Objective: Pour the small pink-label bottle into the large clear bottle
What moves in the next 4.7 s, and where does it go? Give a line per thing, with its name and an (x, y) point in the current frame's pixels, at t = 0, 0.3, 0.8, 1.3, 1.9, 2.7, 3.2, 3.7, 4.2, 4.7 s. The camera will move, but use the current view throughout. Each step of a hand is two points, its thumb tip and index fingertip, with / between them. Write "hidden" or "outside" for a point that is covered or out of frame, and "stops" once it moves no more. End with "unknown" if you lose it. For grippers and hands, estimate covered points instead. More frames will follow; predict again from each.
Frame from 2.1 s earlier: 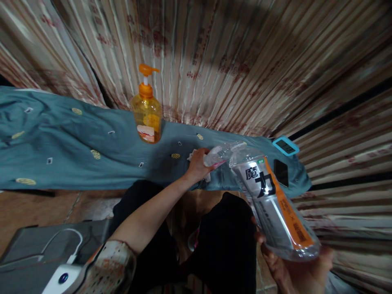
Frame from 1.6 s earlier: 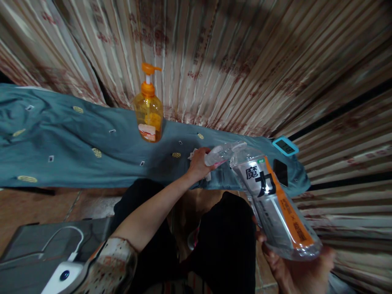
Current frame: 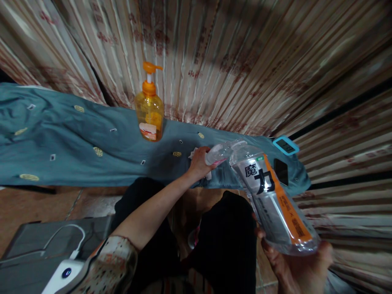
right hand: (319, 244)/(277, 214) (320, 242)/(276, 213) (318, 241)/(278, 211) (317, 240)/(277, 205) (324, 257)/(272, 212) (311, 249)/(272, 206) (310, 252)/(272, 207) (311, 247)/(272, 215) (313, 248)/(275, 219) (315, 249)/(278, 216)

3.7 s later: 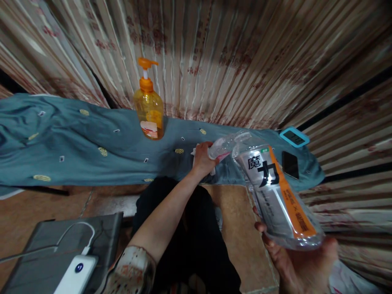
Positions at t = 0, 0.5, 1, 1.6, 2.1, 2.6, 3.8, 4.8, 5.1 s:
large clear bottle with silver and orange label: (276, 190) (278, 190) (280, 192) (284, 192) (285, 192) (285, 191) (280, 189) stops
right hand: (324, 240)/(280, 207) (326, 240)/(283, 212) (328, 242)/(286, 209) (339, 241)/(293, 212) (343, 241)/(294, 206) (340, 242)/(294, 202) (325, 234)/(287, 199) (326, 232)/(288, 206) (327, 233)/(287, 204)

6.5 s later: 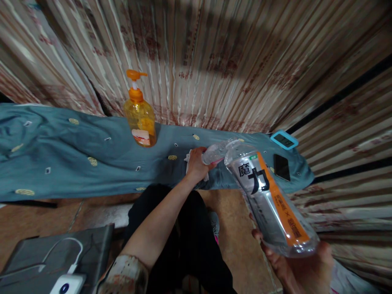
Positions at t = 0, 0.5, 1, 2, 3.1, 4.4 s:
right hand: (318, 239)/(276, 210) (317, 238)/(281, 209) (320, 238)/(285, 210) (320, 238)/(289, 208) (323, 238)/(290, 206) (321, 238)/(287, 208)

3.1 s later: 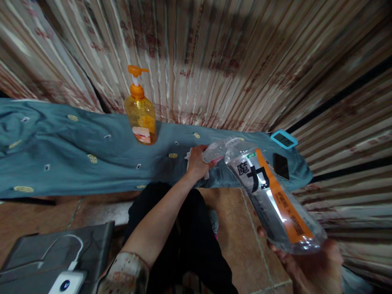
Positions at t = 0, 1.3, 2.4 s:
large clear bottle with silver and orange label: (272, 195) (272, 195) (264, 197)
right hand: (323, 235)/(290, 203) (322, 234)/(287, 205) (305, 236)/(278, 207)

